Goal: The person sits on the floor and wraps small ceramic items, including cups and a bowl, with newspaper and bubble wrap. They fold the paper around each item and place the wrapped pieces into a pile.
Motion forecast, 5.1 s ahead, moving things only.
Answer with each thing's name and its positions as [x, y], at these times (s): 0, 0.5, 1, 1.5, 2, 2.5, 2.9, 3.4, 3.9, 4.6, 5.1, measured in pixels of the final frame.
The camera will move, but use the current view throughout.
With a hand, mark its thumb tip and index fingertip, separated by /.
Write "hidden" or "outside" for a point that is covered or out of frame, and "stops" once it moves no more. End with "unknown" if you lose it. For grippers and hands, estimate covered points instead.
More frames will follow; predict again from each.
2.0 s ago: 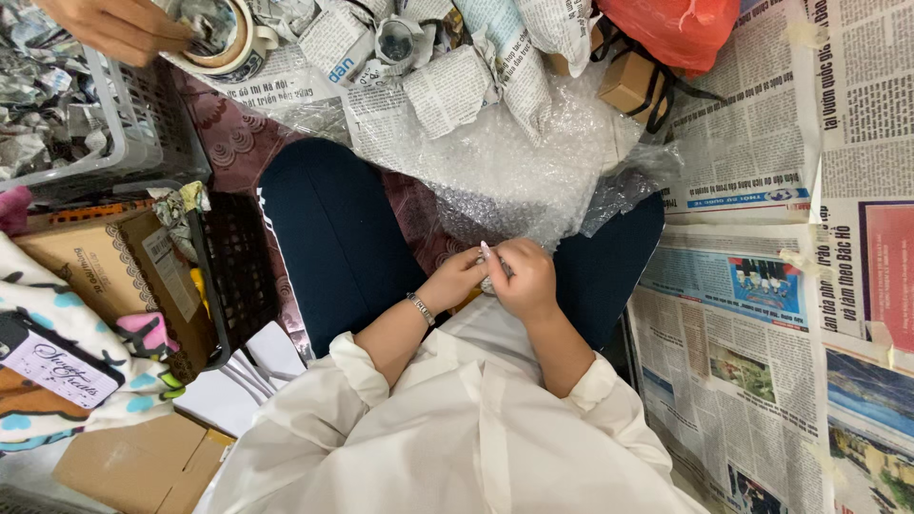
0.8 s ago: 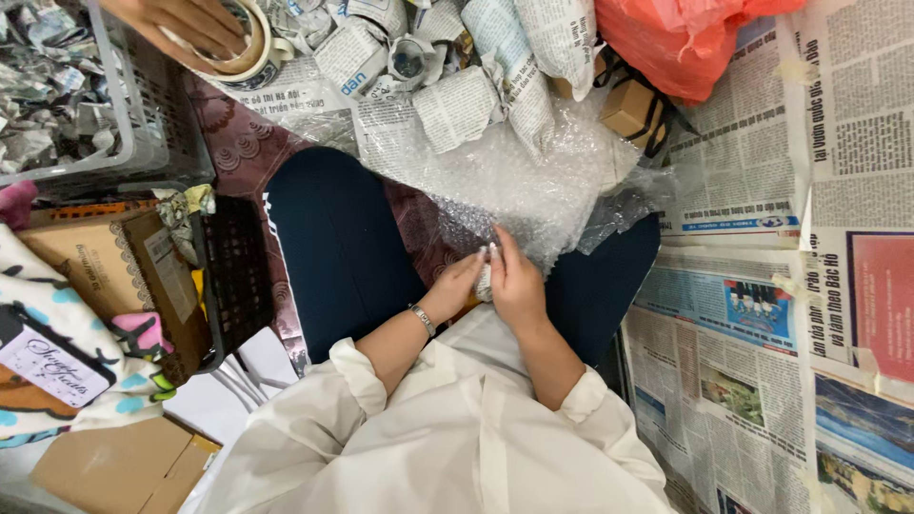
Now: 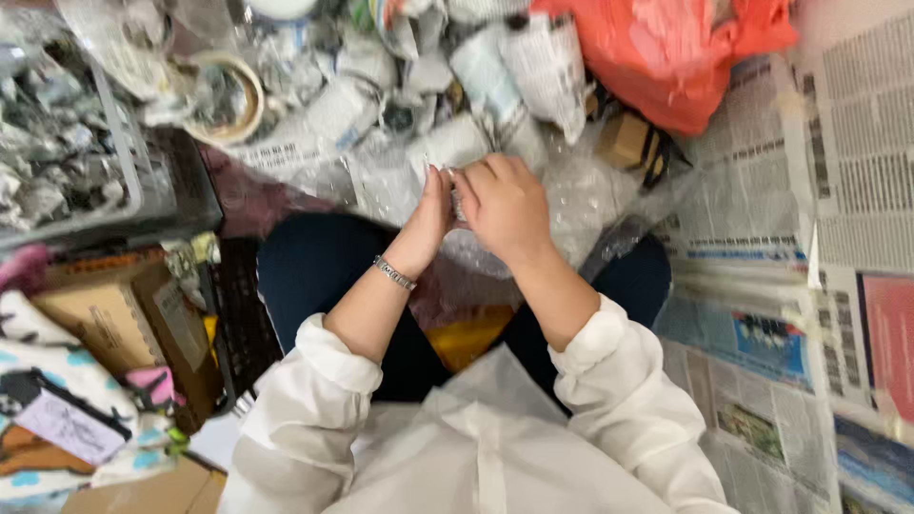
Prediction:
small newspaper-wrapped item: [457, 203] [510, 125] [529, 138] [507, 127] [515, 126] [525, 123] [531, 116] [522, 118] [508, 112] [518, 115] [542, 140]
left hand: [431, 166]/[473, 170] [469, 94]/[477, 63] [512, 118]/[530, 85] [497, 109]/[487, 63] [504, 115]/[495, 68] [523, 128]/[514, 78] [519, 116]/[527, 84] [514, 122]/[524, 67] [520, 132]/[495, 50] [467, 93]/[485, 57] [545, 171]/[544, 92]
right hand: [458, 176]/[466, 174] [526, 90]/[516, 93] [563, 93]/[541, 118] [522, 110]/[524, 94] [538, 95]/[534, 82] [560, 110]/[556, 94] [541, 118]/[558, 91] [502, 121]/[531, 86] [503, 113]/[511, 83] [548, 103]/[579, 64] [561, 112]/[566, 69]

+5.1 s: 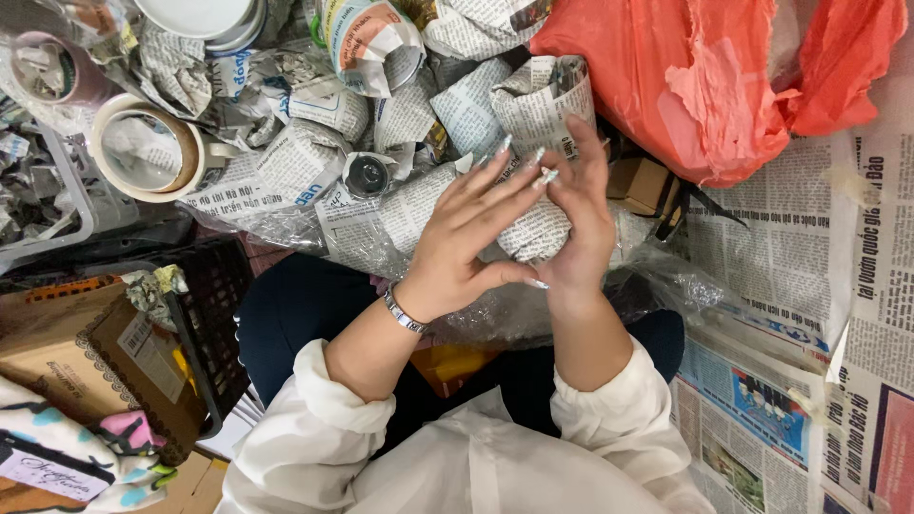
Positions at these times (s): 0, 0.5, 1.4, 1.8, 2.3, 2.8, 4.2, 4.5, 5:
small newspaper-wrapped item: [536, 231] [526, 222] [443, 209] [438, 228] [409, 136] [405, 117] [408, 161] [395, 167] [395, 167]
left hand: [537, 284]/[539, 187] [519, 239]/[528, 189] [445, 192]/[445, 177] [413, 182]/[432, 178] [360, 152]/[336, 111] [296, 133]/[304, 102] [266, 141]/[263, 138] [285, 174]/[251, 156] [211, 151]/[176, 166]
right hand: [561, 190]/[570, 124] [554, 191]/[570, 137] [436, 274]/[453, 182] [456, 243]/[434, 199] [456, 136]/[432, 117] [420, 72]/[418, 58] [428, 177]/[412, 135] [420, 230]/[382, 162] [413, 305]/[386, 268]

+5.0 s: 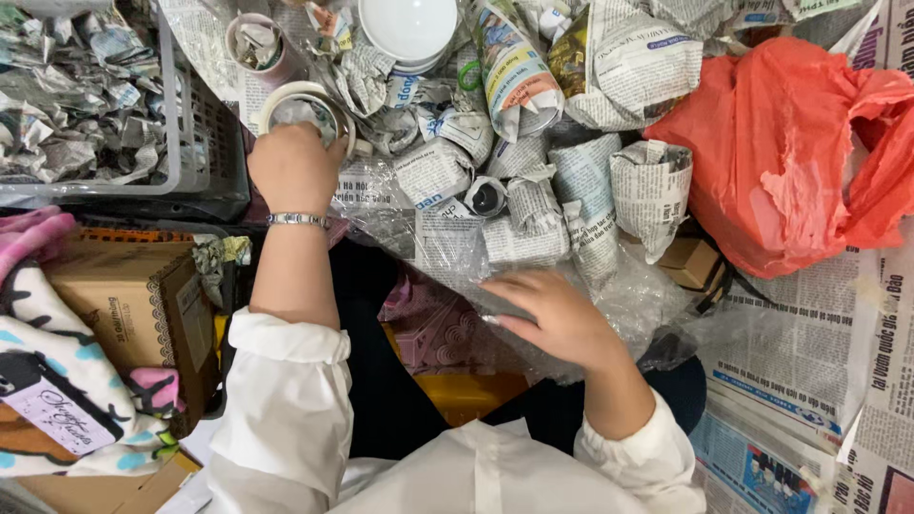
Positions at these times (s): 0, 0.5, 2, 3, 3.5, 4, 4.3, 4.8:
small brown cup with white interior: [306, 120] [303, 111] [597, 288] [606, 342] [644, 302] [646, 291] [688, 303] [688, 303]
newspaper sheet with blue panel: [300, 114] [296, 103] [592, 286] [543, 199] [567, 219] [581, 228] [604, 234] [640, 272]
left hand: [347, 142]/[311, 146] [323, 127]/[308, 133] [608, 260]/[626, 218] [514, 157]/[524, 173] [548, 172]/[535, 189] [562, 181]/[553, 189] [583, 195]/[574, 195] [622, 242]/[632, 268]
right hand: [498, 322]/[482, 282] [500, 307]/[487, 271] [636, 258]/[583, 238] [582, 378]/[569, 313] [622, 319]/[635, 275] [645, 281]/[666, 259] [660, 287]/[679, 268] [602, 287]/[671, 230]

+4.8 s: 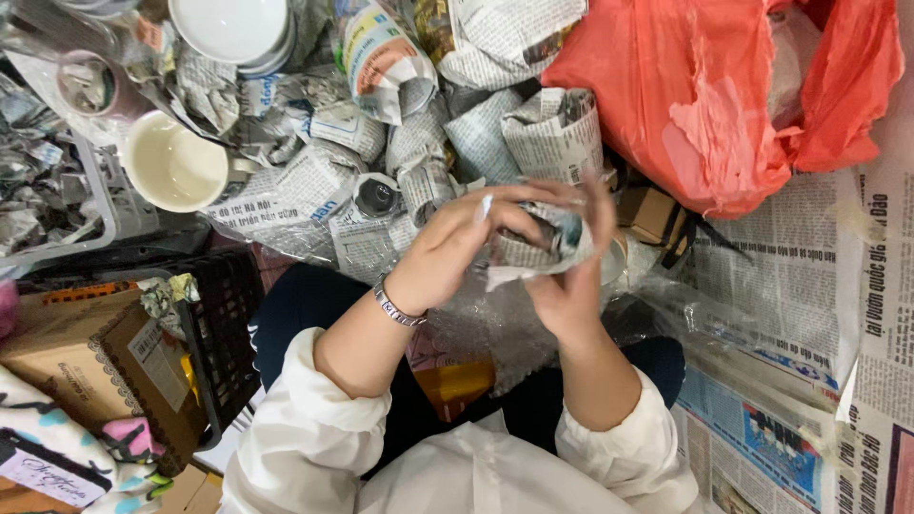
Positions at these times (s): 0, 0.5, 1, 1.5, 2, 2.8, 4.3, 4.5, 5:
newspaper sheet with blue panel: [540, 240] [528, 212] [585, 216] [539, 192] [562, 153] [564, 164] [593, 147] [640, 169] [635, 197]
left hand: [500, 215]/[529, 238] [513, 209]/[512, 182] [504, 191]/[492, 144] [538, 268]/[476, 128] [457, 161]/[413, 86] [454, 179]/[369, 92] [445, 168]/[440, 180] [512, 230]/[510, 214] [536, 257]/[530, 239]
right hand: [515, 262]/[582, 179] [545, 241]/[575, 186] [667, 226]/[634, 166] [610, 257]/[589, 178] [692, 217]/[695, 178] [730, 200]/[707, 161] [675, 249]/[758, 248] [536, 258]/[587, 213] [579, 224]/[577, 244]

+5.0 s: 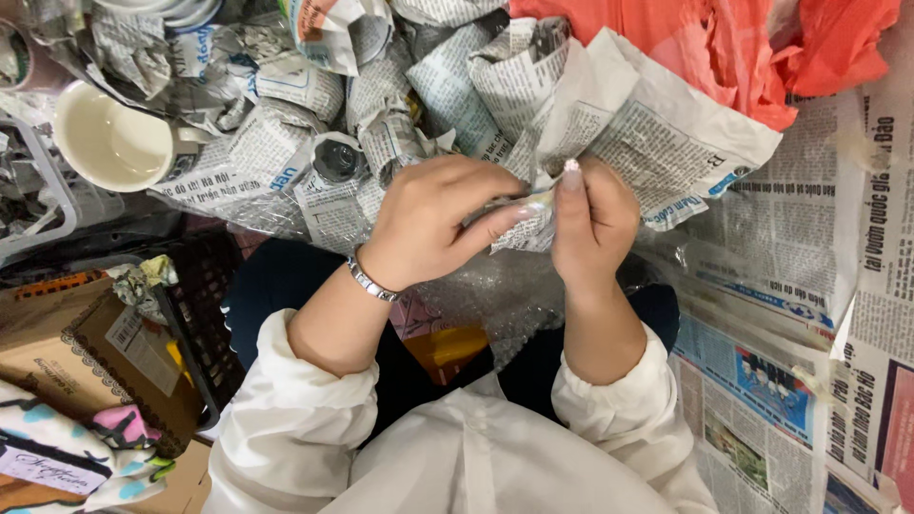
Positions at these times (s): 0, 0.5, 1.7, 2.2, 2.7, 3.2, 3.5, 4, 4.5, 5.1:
newspaper sheet with blue panel: [628, 136] [622, 140] [600, 145] [589, 145] [574, 152] [569, 153] [561, 152] [550, 169] [538, 181] [534, 190]
left hand: [521, 213]/[513, 192] [529, 223]/[504, 196] [511, 211]/[508, 191] [530, 235]/[508, 199] [515, 229]/[507, 203] [516, 226]/[508, 207] [519, 228]/[501, 209] [516, 233]/[506, 219] [522, 242]/[516, 239] [528, 247]/[510, 232]
right hand: [567, 171]/[566, 195] [553, 172]/[560, 197] [559, 178]/[569, 193] [550, 203]/[541, 203] [542, 204]/[539, 207] [546, 197]/[544, 204] [550, 197]/[543, 199] [511, 248]/[521, 213] [539, 257]/[535, 234] [520, 264]/[526, 229]

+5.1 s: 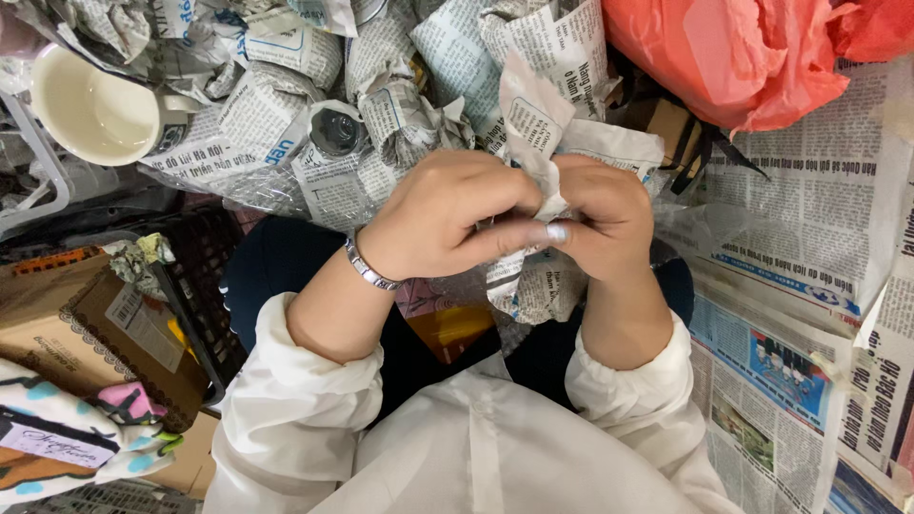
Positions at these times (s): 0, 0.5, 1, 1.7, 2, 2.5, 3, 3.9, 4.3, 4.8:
newspaper sheet with blue panel: [550, 164] [549, 165] [546, 187] [541, 224] [558, 213] [505, 231] [511, 200] [510, 266] [475, 272] [461, 283]
torn scrap of taped newspaper: hidden hidden hidden hidden [467, 181] [508, 175] [398, 108] hidden hidden hidden
left hand: [542, 229]/[523, 212] [543, 219]/[541, 211] [535, 210]/[524, 215] [507, 210]/[489, 209] [458, 163]/[443, 179] [485, 149]/[471, 149] [361, 71]/[373, 89] [455, 309]/[442, 308] [455, 283]/[442, 264] [462, 343]/[475, 297]
right hand: [532, 245]/[538, 207] [549, 246]/[543, 216] [564, 239]/[554, 213] [565, 241]/[561, 229] [618, 223]/[599, 199] [530, 279]/[541, 148] [521, 187]/[531, 177] [575, 263]/[552, 269] [538, 254]/[519, 261] [464, 304]/[460, 271]

